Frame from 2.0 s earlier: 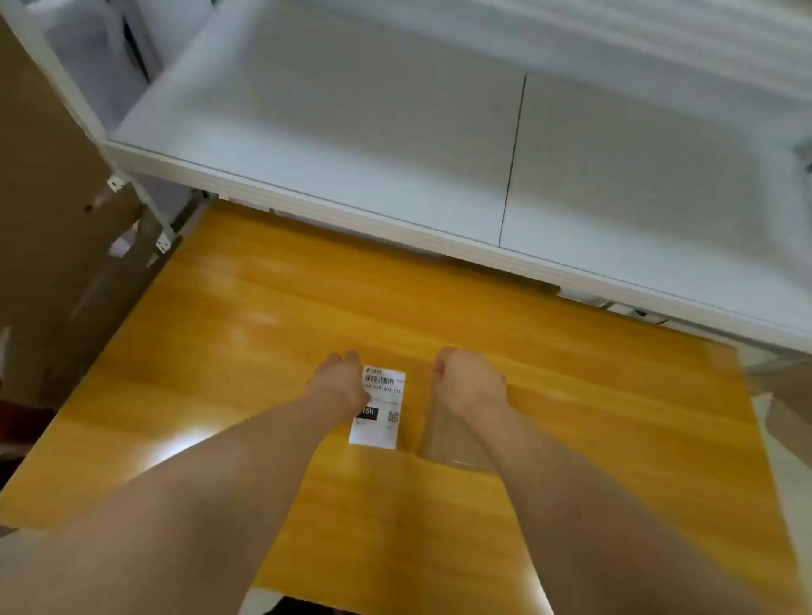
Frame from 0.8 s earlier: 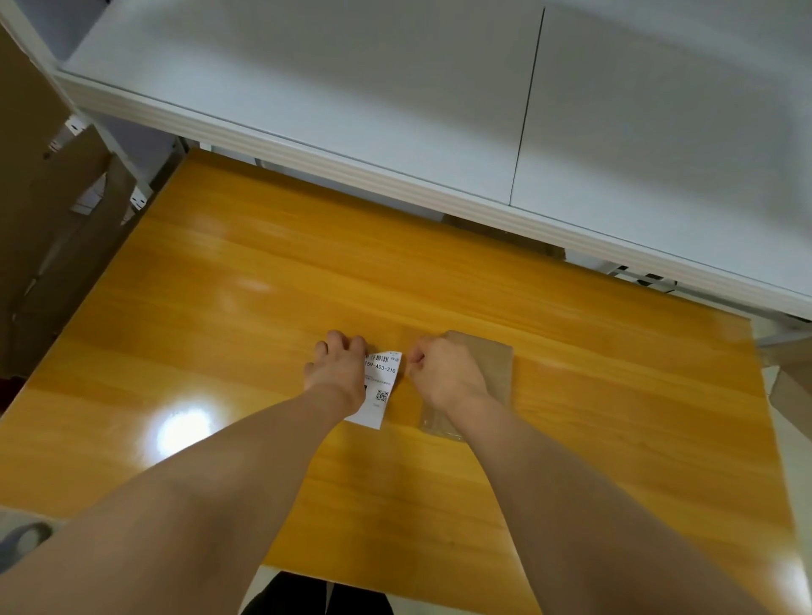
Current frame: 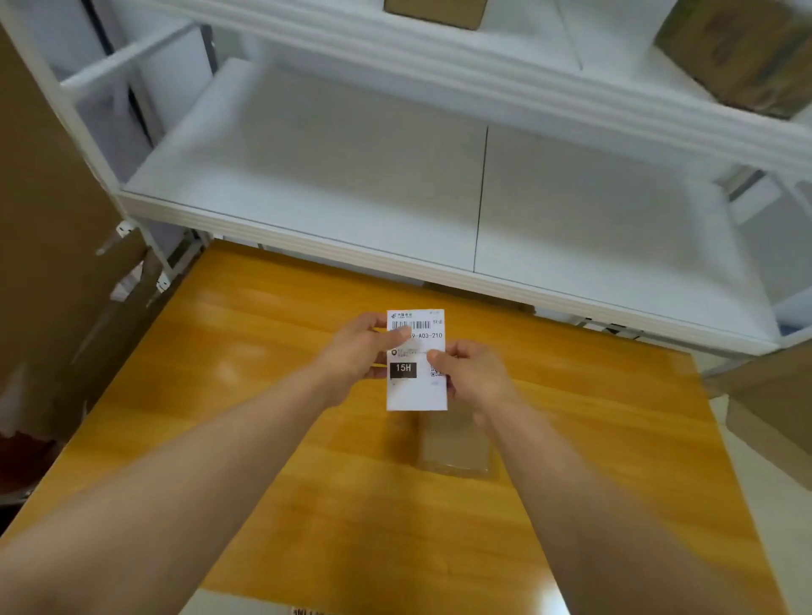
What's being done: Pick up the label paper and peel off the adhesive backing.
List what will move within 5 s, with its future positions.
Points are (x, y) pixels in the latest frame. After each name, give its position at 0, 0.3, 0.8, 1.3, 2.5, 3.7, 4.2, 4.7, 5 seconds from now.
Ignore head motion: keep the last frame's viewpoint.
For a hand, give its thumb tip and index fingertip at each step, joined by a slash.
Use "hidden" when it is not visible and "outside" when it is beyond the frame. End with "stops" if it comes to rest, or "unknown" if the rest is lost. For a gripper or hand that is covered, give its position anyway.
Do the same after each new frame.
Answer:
white printed shipping label: (416, 360) (429, 363) (468, 348) (517, 320) (546, 196) (478, 295) (470, 309) (491, 303) (490, 300)
left hand: (410, 335)/(405, 327) (405, 302)/(406, 305) (429, 270)/(421, 273) (482, 288)/(469, 296) (461, 266)/(468, 277) (451, 250)/(454, 250) (451, 257)/(461, 259) (486, 248)/(478, 264) (459, 255)/(471, 266)
right hand: (429, 355)/(428, 361) (442, 356)/(439, 361) (477, 335)/(472, 333) (516, 261)/(520, 250) (510, 235)/(509, 232) (475, 242)/(495, 196) (472, 246)/(469, 263) (487, 239)/(479, 262) (482, 244)/(476, 259)

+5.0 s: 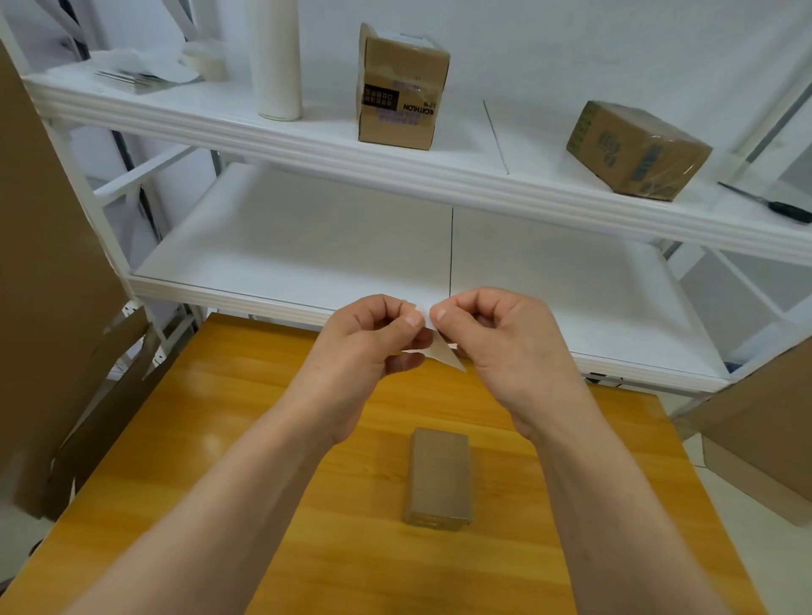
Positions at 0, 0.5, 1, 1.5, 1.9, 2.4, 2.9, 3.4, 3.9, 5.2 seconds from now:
white printed shipping label: (439, 345) (428, 321) (412, 309) (414, 305) (429, 310) (421, 323) (428, 333) (431, 338) (431, 346) (434, 345)
glossy white backing paper: hidden hidden hidden (394, 286) (394, 312) (386, 328) (384, 343) (384, 359) (394, 373) (376, 375)
left hand: (418, 315)/(426, 322) (405, 317)/(419, 314) (413, 304)/(401, 290) (417, 303)/(407, 285) (390, 315)/(398, 296) (386, 335)/(381, 300) (389, 334)/(390, 328) (392, 340)/(388, 340) (391, 365)/(387, 355) (384, 361)/(384, 350)
right hand: (432, 306)/(430, 317) (445, 295)/(439, 305) (424, 302)/(426, 314) (429, 297)/(425, 312) (455, 300)/(445, 310) (453, 311)/(445, 321) (460, 319)/(450, 329) (464, 321)/(454, 330) (465, 325)/(456, 337) (472, 320)/(461, 333)

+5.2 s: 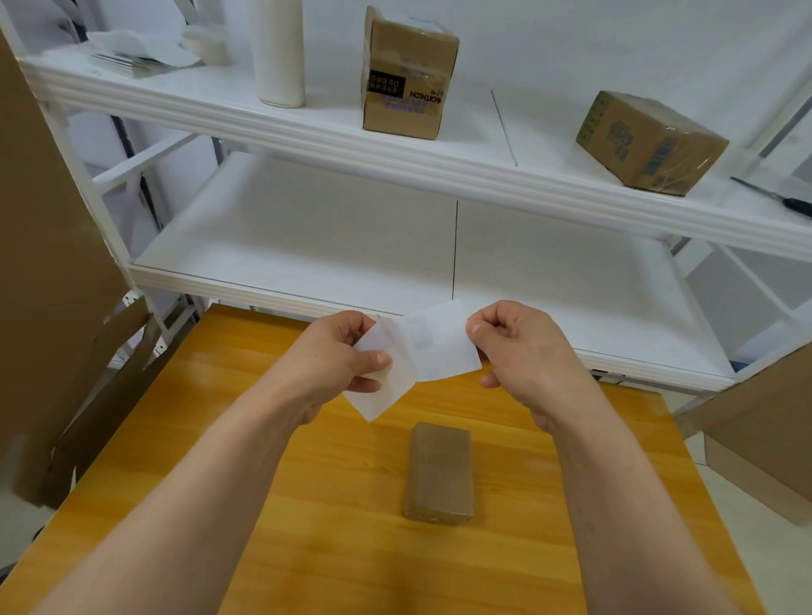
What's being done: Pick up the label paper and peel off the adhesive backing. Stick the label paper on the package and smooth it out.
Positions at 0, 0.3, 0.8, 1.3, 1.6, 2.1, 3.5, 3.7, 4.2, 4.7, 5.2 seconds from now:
white printed shipping label: (439, 341) (434, 346) (426, 366) (439, 378) (443, 379) (446, 388) (438, 409) (437, 409) (435, 398) (430, 384) (450, 394)
glossy white backing paper: (378, 370) (378, 365) (370, 395) (400, 391) (400, 395) (389, 417) (350, 468) (342, 469) (344, 478) stops
left hand: (387, 356)/(387, 346) (383, 357)/(385, 353) (375, 375)/(379, 359) (396, 377)/(400, 375) (388, 390)/(396, 388) (388, 406)/(385, 405) (344, 448)/(333, 441) (327, 457)/(315, 440) (414, 389)/(420, 408) (423, 387)/(427, 393) (431, 391)/(427, 388)
right hand: (478, 316)/(466, 329) (470, 324)/(461, 336) (467, 345)/(457, 358) (476, 360)/(465, 367) (488, 361)/(479, 371) (490, 375)/(481, 385) (477, 394)/(468, 399) (474, 392)/(465, 397) (460, 376)/(458, 389) (444, 378)/(446, 381) (479, 380)/(478, 400)

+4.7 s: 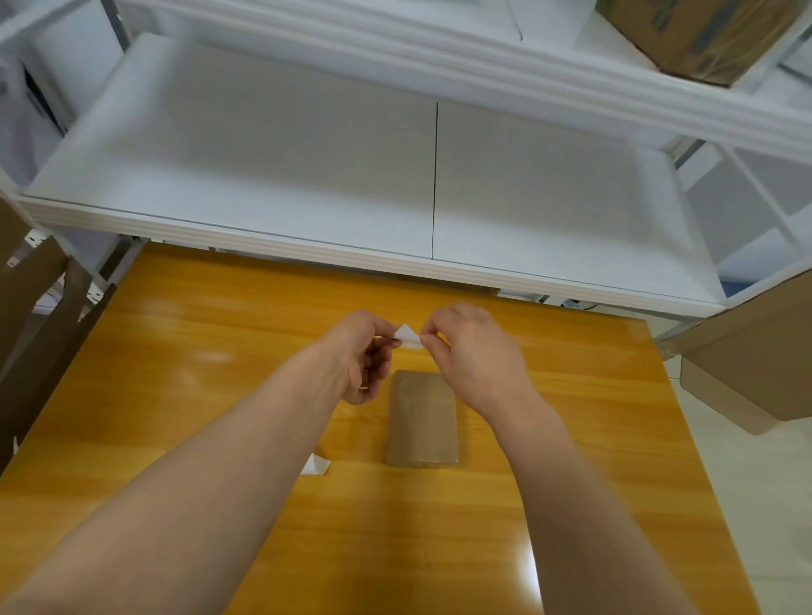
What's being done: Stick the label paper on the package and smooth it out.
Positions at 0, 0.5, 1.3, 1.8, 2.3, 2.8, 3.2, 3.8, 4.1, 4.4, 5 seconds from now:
white printed shipping label: (409, 337) (432, 347) (443, 368) (442, 393) (434, 415) stops
left hand: (401, 340)/(406, 347) (410, 344)/(405, 341) (423, 366)/(414, 374) (420, 388)/(419, 391) (412, 416)/(412, 418) (409, 413)/(403, 418) stops
right hand: (425, 331)/(427, 334) (466, 330)/(464, 351) (468, 373)/(469, 375) (462, 406)/(468, 409) (454, 422)/(458, 422) (441, 415)/(448, 419) stops

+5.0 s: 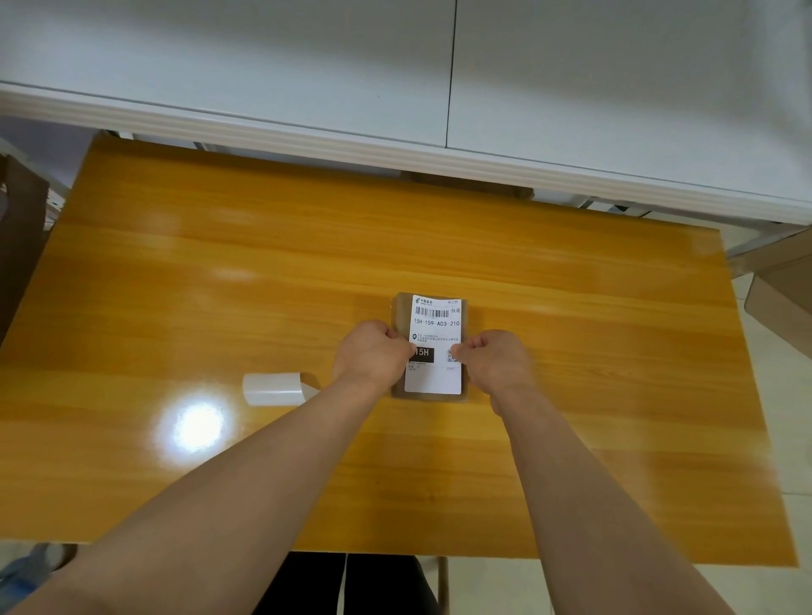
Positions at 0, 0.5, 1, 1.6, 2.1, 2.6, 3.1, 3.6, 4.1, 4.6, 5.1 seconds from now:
white printed shipping label: (434, 345) (435, 346) (435, 345) (434, 346) (432, 349) (429, 352) (431, 352) (429, 355) (428, 361) (428, 364) (423, 375)
small brown cardboard package: (430, 346) (430, 346) (430, 346) (430, 346) (429, 348) (427, 353) (427, 354) (426, 360) (422, 365) (421, 368) (417, 379)
left hand: (410, 342)/(401, 348) (408, 345)/(404, 349) (404, 344)/(404, 348) (424, 345)/(391, 340) (426, 350)/(375, 329) (419, 353)/(380, 297) (417, 359)/(408, 296) (417, 319)/(409, 302) (435, 371)/(408, 305) (429, 314)/(408, 311) (421, 385)/(423, 310)
right hand: (453, 348)/(462, 354) (453, 349)/(461, 355) (454, 348)/(463, 356) (453, 347)/(460, 353) (448, 349)/(469, 347) (426, 359)/(472, 304) (426, 352)/(451, 297) (433, 329)/(447, 312) (426, 330)/(444, 313) (423, 361)/(440, 312) (425, 392)/(433, 312)

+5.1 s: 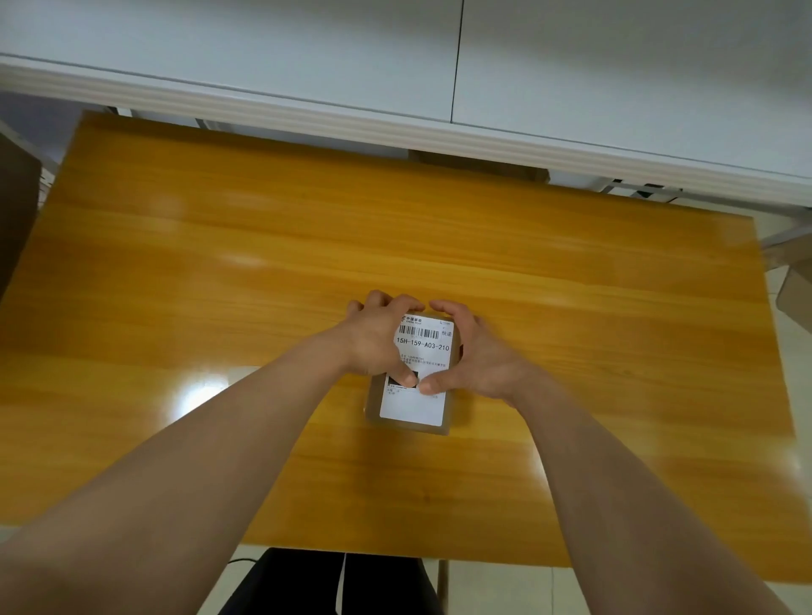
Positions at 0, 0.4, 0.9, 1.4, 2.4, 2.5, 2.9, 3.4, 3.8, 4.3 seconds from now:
white printed shipping label: (419, 370) (420, 369) (419, 369) (420, 367) (402, 344) (402, 344) (403, 345) (407, 345) (403, 344) (409, 338)
small brown cardboard package: (415, 373) (416, 371) (415, 371) (416, 371) (401, 350) (401, 350) (400, 350) (405, 350) (402, 349) (406, 344)
left hand: (417, 382)/(421, 300) (415, 379)/(418, 306) (416, 379)/(417, 309) (416, 376)/(415, 307) (396, 328)/(391, 293) (392, 311)/(389, 292) (409, 323)/(394, 297) (394, 298)/(393, 293) (379, 290)/(391, 295) (378, 294)/(392, 284)
right hand: (420, 389)/(433, 302) (434, 341)/(426, 312) (417, 354)/(426, 319) (446, 302)/(427, 308) (399, 343)/(414, 309) (404, 331)/(414, 309) (404, 315)/(403, 303) (384, 344)/(411, 313) (400, 313)/(411, 311) (422, 324)/(451, 293)

